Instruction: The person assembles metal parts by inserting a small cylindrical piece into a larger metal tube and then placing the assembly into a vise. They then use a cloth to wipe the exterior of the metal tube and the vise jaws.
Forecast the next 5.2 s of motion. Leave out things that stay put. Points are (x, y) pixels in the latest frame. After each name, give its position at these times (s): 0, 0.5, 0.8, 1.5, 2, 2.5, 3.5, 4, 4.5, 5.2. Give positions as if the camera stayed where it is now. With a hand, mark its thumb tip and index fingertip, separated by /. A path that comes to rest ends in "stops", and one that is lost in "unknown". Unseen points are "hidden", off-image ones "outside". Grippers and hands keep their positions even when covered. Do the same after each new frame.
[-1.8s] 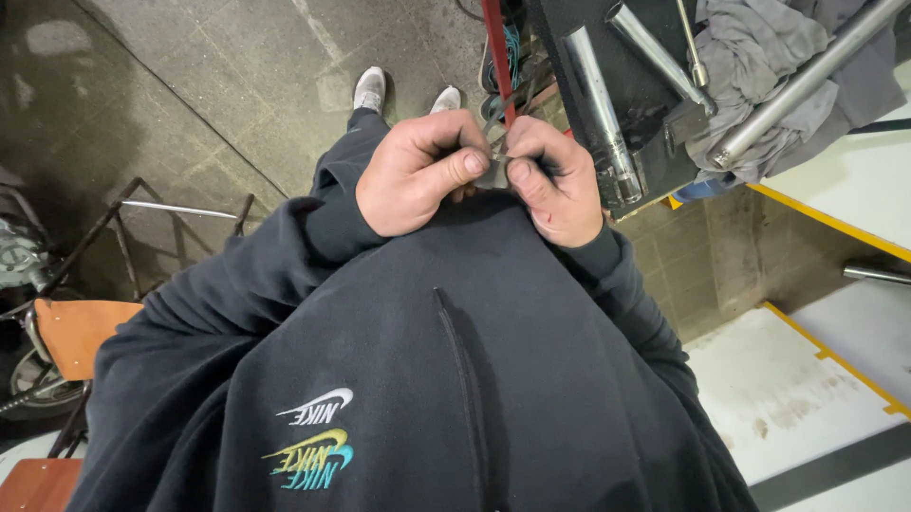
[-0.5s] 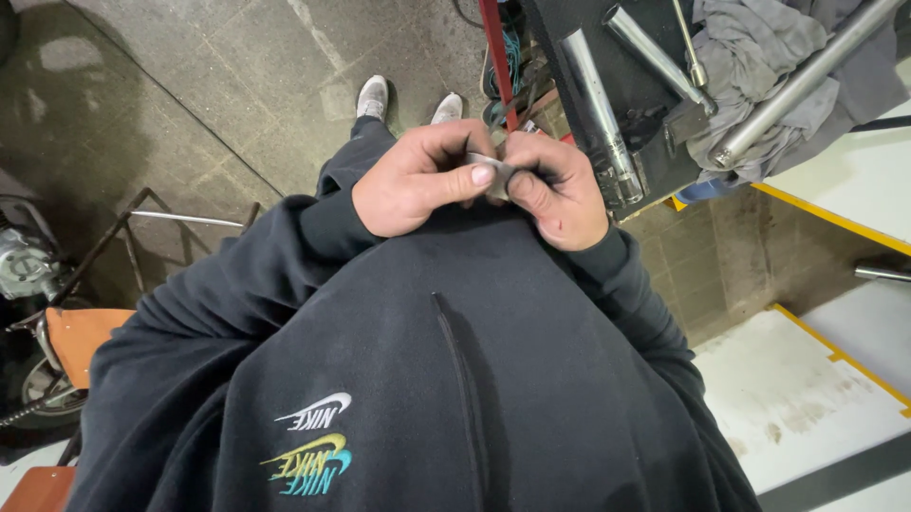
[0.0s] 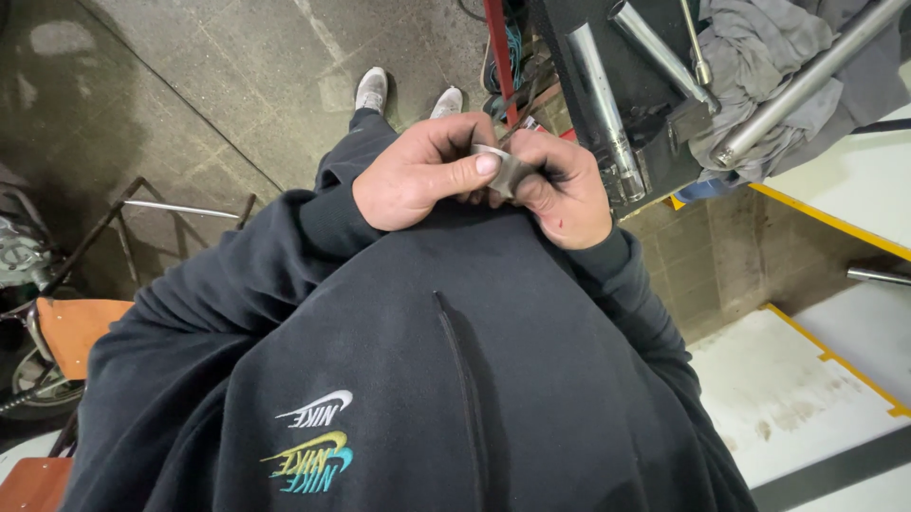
small conical metal sleeve: (501, 169) (504, 169) (501, 173) (497, 184) (493, 190) (503, 175) (512, 164) (502, 166) (503, 156) (518, 133)
left hand: (489, 159)/(485, 175) (483, 142)/(489, 173) (483, 141)/(491, 180) (488, 146)/(497, 185) (493, 151)/(512, 184) (487, 142)/(487, 178) (496, 160)/(498, 161) (489, 170)/(494, 155) (492, 153)/(497, 152) (480, 145)/(478, 72)
right hand: (526, 190)/(507, 188) (539, 170)/(514, 169) (537, 172)/(513, 171) (530, 188)/(513, 195) (526, 188)/(512, 196) (537, 177)/(519, 176) (537, 166)/(523, 161) (514, 169)/(523, 155) (519, 159)/(522, 150) (571, 127)/(550, 125)

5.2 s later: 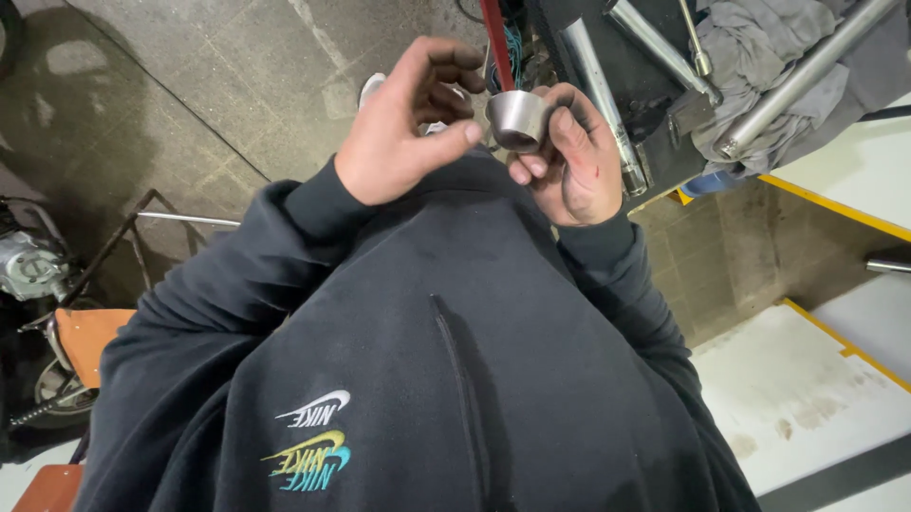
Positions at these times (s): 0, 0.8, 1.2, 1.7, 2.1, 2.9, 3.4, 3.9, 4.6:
small conical metal sleeve: (515, 119) (525, 77) (511, 91) (498, 111) (490, 102) (477, 87) (481, 93) (482, 102) (490, 122)
left hand: (475, 133)/(472, 55) (510, 133)/(516, 33) (487, 125)/(495, 23) (458, 121)/(482, 17) (458, 70)/(476, 12) (454, 120)/(461, 9) (458, 120)/(463, 10) (467, 137)/(475, 49) (471, 135)/(478, 85)
right hand: (571, 112)/(549, 111) (538, 112)/(542, 87) (513, 134)/(513, 95) (520, 149)/(528, 113) (485, 144)/(522, 80) (485, 147)/(539, 51) (496, 140)/(538, 62) (494, 144)/(522, 79) (484, 152)/(523, 94)

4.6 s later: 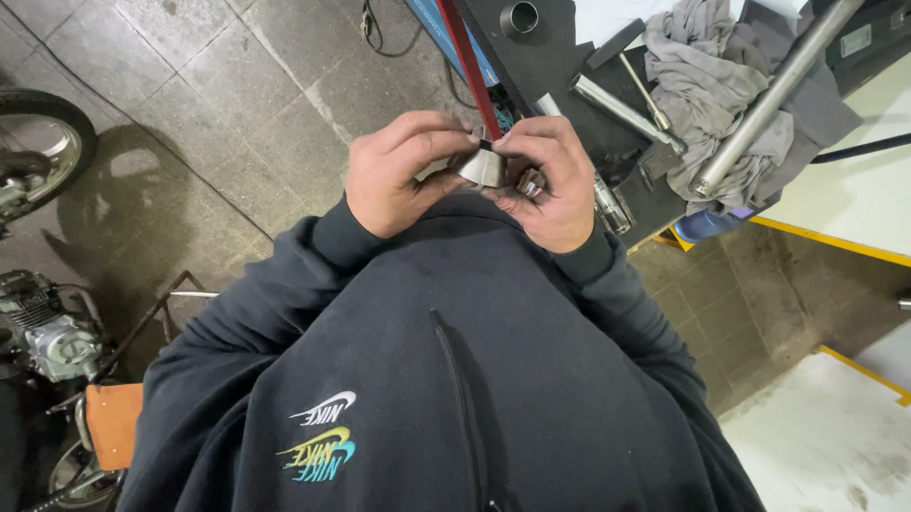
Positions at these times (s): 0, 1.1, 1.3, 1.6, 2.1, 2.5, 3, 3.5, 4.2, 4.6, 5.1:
small conical metal sleeve: (481, 166) (482, 175) (485, 192) (483, 199) (491, 196) (481, 213) (476, 219) stops
left hand: (467, 179)/(468, 138) (469, 187)/(434, 173) (464, 201)/(435, 184) (460, 208)/(433, 188) (469, 209)/(436, 185) (454, 224)/(471, 183) (451, 240)/(467, 199) (456, 242)/(468, 193) (453, 243)/(465, 196) (454, 244)/(466, 196) (468, 213)/(471, 195)
right hand: (479, 192)/(505, 143) (490, 186)/(513, 178) (495, 199)/(515, 187) (498, 216)/(517, 198) (493, 228)/(511, 185) (489, 252)/(494, 204) (495, 234)/(493, 218) (488, 234)/(492, 210) (485, 245)/(488, 217) (490, 244)/(491, 215) (487, 230)/(489, 209)

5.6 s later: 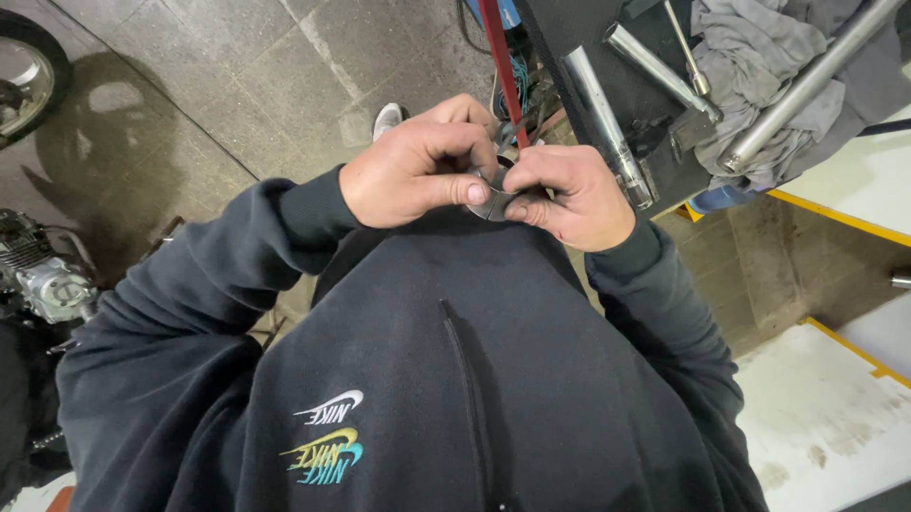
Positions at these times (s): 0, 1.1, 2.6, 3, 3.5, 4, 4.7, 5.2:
left hand: (485, 202)/(485, 185) (476, 217)/(499, 164) (481, 215)/(504, 155) (481, 207)/(497, 150) (482, 208)/(490, 149) (489, 211)/(492, 151) (482, 222)/(507, 163) (481, 215)/(506, 168)

